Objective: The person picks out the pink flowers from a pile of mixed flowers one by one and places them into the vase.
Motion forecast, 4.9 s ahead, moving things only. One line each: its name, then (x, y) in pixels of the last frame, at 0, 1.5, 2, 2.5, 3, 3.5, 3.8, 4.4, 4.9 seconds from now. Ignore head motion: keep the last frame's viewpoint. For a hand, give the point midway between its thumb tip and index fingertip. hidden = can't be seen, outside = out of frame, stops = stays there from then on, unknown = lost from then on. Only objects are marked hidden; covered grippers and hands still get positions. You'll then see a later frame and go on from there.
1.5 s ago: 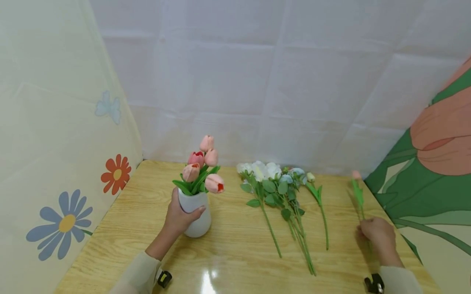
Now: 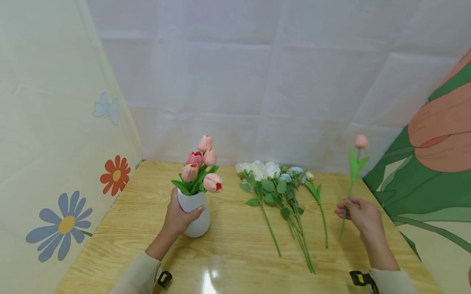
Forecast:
pink tulip with green leaves: (353, 177) (318, 160) (298, 155) (277, 159) (257, 166) (233, 167) (230, 163) (222, 145) (217, 137)
right hand: (356, 200) (313, 187) (292, 185) (267, 192) (243, 203) (220, 205) (212, 195) (211, 172) (208, 166)

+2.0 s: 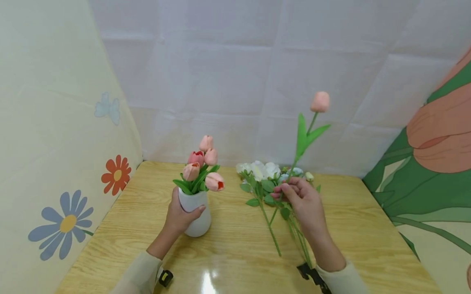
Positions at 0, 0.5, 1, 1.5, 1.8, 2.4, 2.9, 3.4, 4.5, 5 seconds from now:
pink tulip with green leaves: (298, 155) (278, 159) (258, 166) (234, 167) (231, 163) (223, 145) (218, 137) (204, 147) (202, 167) (197, 180)
right hand: (292, 185) (268, 191) (244, 202) (221, 203) (213, 194) (212, 171) (209, 165) (204, 174) (204, 178) (210, 200)

